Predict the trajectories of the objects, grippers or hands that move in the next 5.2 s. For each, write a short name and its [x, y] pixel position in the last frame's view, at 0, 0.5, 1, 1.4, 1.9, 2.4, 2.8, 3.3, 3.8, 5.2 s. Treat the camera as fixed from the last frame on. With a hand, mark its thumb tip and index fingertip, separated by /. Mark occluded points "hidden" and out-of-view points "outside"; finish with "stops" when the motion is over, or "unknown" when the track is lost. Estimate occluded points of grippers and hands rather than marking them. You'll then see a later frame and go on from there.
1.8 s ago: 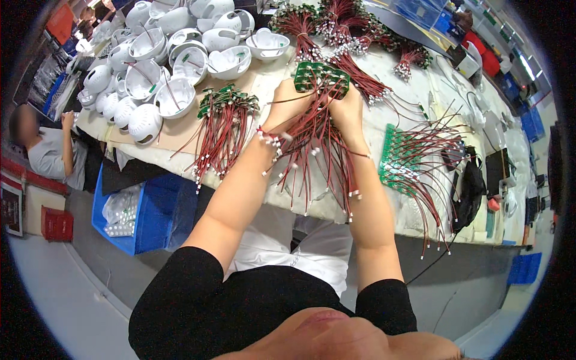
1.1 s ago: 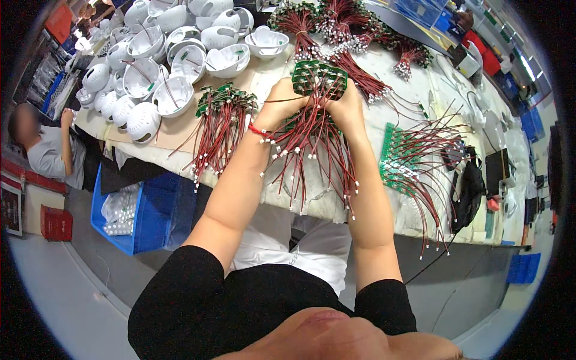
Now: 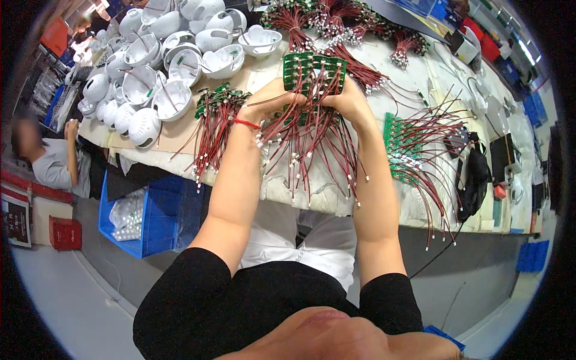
green circuit board section with red wires: [300, 85] [302, 86] [283, 73] [259, 66] [221, 67] [250, 60] [257, 59] [256, 61] [305, 93] [309, 100]
green circuit board section with red wires: [331, 83] [328, 82] [345, 70] [366, 64] [415, 72] [371, 73] [375, 73] [369, 70] stops
left hand: [307, 102]/[311, 90] [309, 97]/[310, 91] [300, 84]/[299, 80] [270, 61]/[269, 59] [226, 53]/[233, 50] [260, 54]/[272, 52] [269, 58]/[280, 58] [268, 60]/[278, 59] [312, 94]/[314, 92] [310, 72]/[309, 74]
right hand: [319, 100]/[323, 77] [316, 93]/[322, 80] [335, 85]/[340, 72] [354, 76]/[359, 66] [400, 77]/[407, 70] [361, 81]/[367, 72] [391, 82]/[402, 65] [294, 103]/[299, 95] [331, 67]/[328, 66] [317, 81]/[319, 75]

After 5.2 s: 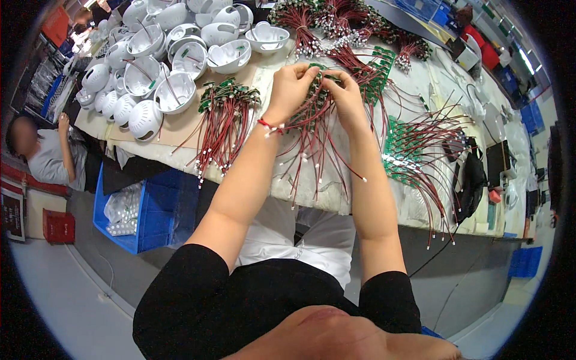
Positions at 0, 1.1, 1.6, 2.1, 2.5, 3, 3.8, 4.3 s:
green circuit board section with red wires: [315, 99] [328, 89] [334, 90] [328, 88] [333, 88] [331, 88] [327, 86] [311, 86]
left hand: [318, 71]/[317, 74] [317, 74]/[317, 75] [322, 78]/[318, 82] [319, 70]/[319, 75] [319, 80]/[316, 83] [320, 78]/[318, 80] [318, 76]/[312, 80] [305, 73]/[309, 74]
right hand: [324, 81]/[326, 75] [330, 84]/[331, 79] [332, 85]/[335, 80] [329, 88]/[328, 81] [334, 90]/[333, 80] [331, 87]/[331, 79] [326, 87]/[327, 83] [321, 85]/[319, 76]

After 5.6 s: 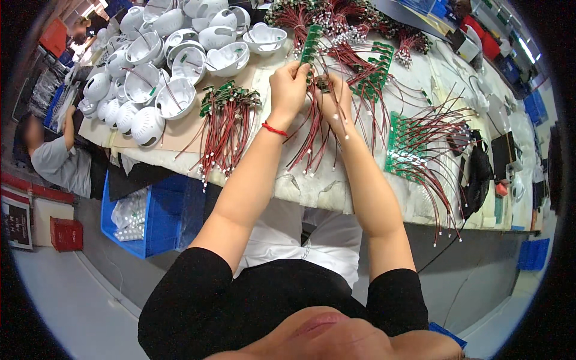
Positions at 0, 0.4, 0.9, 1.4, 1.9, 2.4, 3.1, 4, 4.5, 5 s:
green circuit board section with red wires: [312, 76] [319, 90] [324, 96] [331, 92] [327, 101] [321, 97] [322, 101] [320, 109] stops
left hand: [305, 66]/[306, 70] [314, 87]/[322, 88] [323, 80]/[325, 68] [326, 75]/[325, 71] [326, 77]/[325, 73] [313, 84]/[316, 79] [315, 85]/[312, 80] [313, 84]/[308, 83] [310, 95]/[308, 93] [311, 92]/[308, 91]
right hand: [312, 85]/[318, 82] [334, 74]/[334, 65] [334, 72]/[336, 68] [334, 73]/[334, 70] [330, 71]/[337, 69] [322, 79]/[323, 75] [322, 82]/[323, 78] [316, 80]/[328, 84] [313, 88]/[316, 84] [317, 85]/[322, 80]

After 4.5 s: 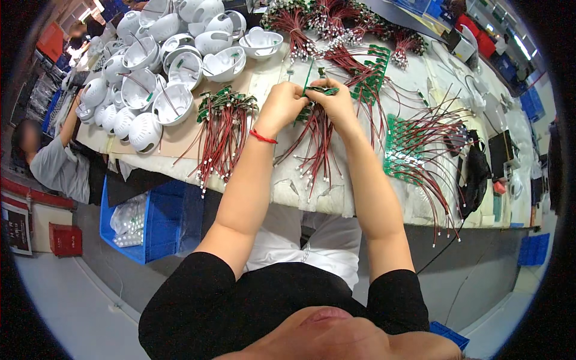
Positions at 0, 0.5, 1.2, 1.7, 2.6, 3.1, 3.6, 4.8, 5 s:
green circuit board section with red wires: [317, 112] [318, 117] [317, 118] [316, 114] [326, 113] [332, 109] [332, 107] [253, 116] [252, 118]
thin green circuit board edge strip: [308, 77] [309, 75] [308, 71] [305, 68] [319, 71] [326, 73] [323, 78] [122, 161] [147, 150]
left hand: [306, 99]/[304, 97] [307, 96]/[304, 95] [307, 92]/[305, 89] [304, 96]/[301, 93] [309, 91]/[311, 88] [316, 95]/[316, 93] [316, 87]/[316, 84] [158, 175]/[159, 167] [178, 172]/[180, 164]
right hand: [309, 92]/[312, 88] [313, 89]/[318, 84] [312, 90]/[320, 83] [311, 92]/[318, 87] [319, 93]/[323, 83] [326, 87]/[331, 79] [327, 86]/[332, 77] [250, 99]/[271, 76] [249, 109]/[270, 76]

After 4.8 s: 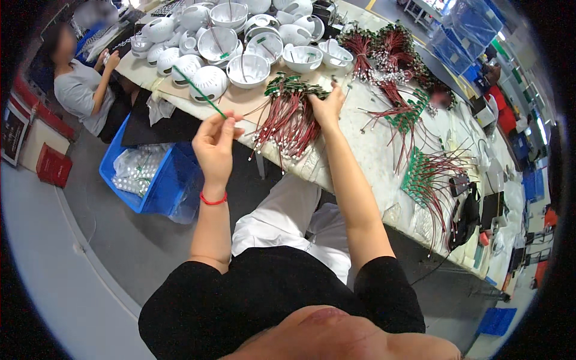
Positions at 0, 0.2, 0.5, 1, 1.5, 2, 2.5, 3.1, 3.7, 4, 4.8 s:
green circuit board section with red wires: [407, 113] [407, 113] [407, 113] [404, 109] [407, 110] [412, 112] [411, 110] [411, 98] [410, 101] [410, 103] [419, 108]
thin green circuit board edge strip: [199, 91] [229, 93] [248, 85] [219, 99] [129, 155] hidden hidden hidden hidden hidden hidden
loose red and black wire: hidden hidden hidden hidden hidden hidden hidden hidden [358, 96] [358, 96] [373, 113]
left hand: [230, 119]/[232, 112] [251, 124]/[253, 118] [271, 120]/[273, 115] [229, 136]/[232, 133] [133, 157]/[132, 164] [243, 109]/[245, 100] [387, 113]/[382, 113] [369, 125]/[364, 123] [315, 139]/[317, 134] [307, 153]/[319, 143] [364, 106]/[365, 97]
right hand: [311, 95]/[334, 83] [312, 102]/[335, 83] [298, 100]/[333, 86] [394, 102]/[403, 93] [403, 111]/[405, 105] [402, 121]/[408, 108] [414, 113]/[413, 108] [412, 111]/[412, 103] [414, 113]/[413, 105] [415, 113]/[415, 104] [435, 114]/[436, 108]

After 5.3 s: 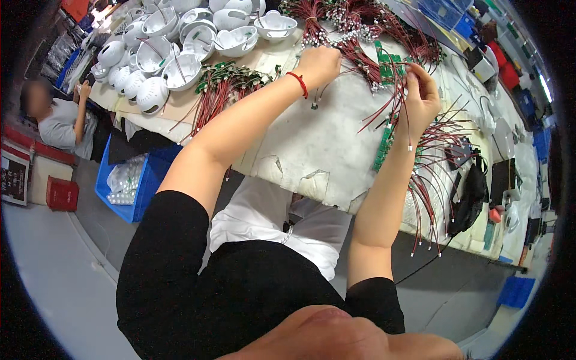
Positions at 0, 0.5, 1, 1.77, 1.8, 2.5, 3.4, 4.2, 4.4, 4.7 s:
green circuit board section with red wires: [391, 70] [387, 70] [389, 70] [359, 61] [356, 61] [336, 66] [347, 66] [352, 52] [349, 52] [352, 63]
loose red and black wire: [326, 85] [306, 67] [312, 24] hidden hidden hidden hidden hidden hidden hidden
left hand: [338, 61]/[332, 63] [346, 65]/[341, 58] [327, 25]/[321, 22] [225, 90]/[217, 90] [227, 91]/[220, 91] [283, 90]/[278, 79] [339, 54]/[352, 58] [350, 57]/[355, 65] [345, 47]/[353, 53] [350, 59]/[354, 55]
right hand: [412, 71]/[413, 66] [409, 73]/[408, 66] [410, 74]/[410, 67] [380, 70]/[379, 61] [376, 71]/[373, 62] [356, 76]/[351, 66] [365, 75]/[361, 68] [370, 74]/[365, 58] [385, 72]/[370, 56] [372, 77]/[370, 66]

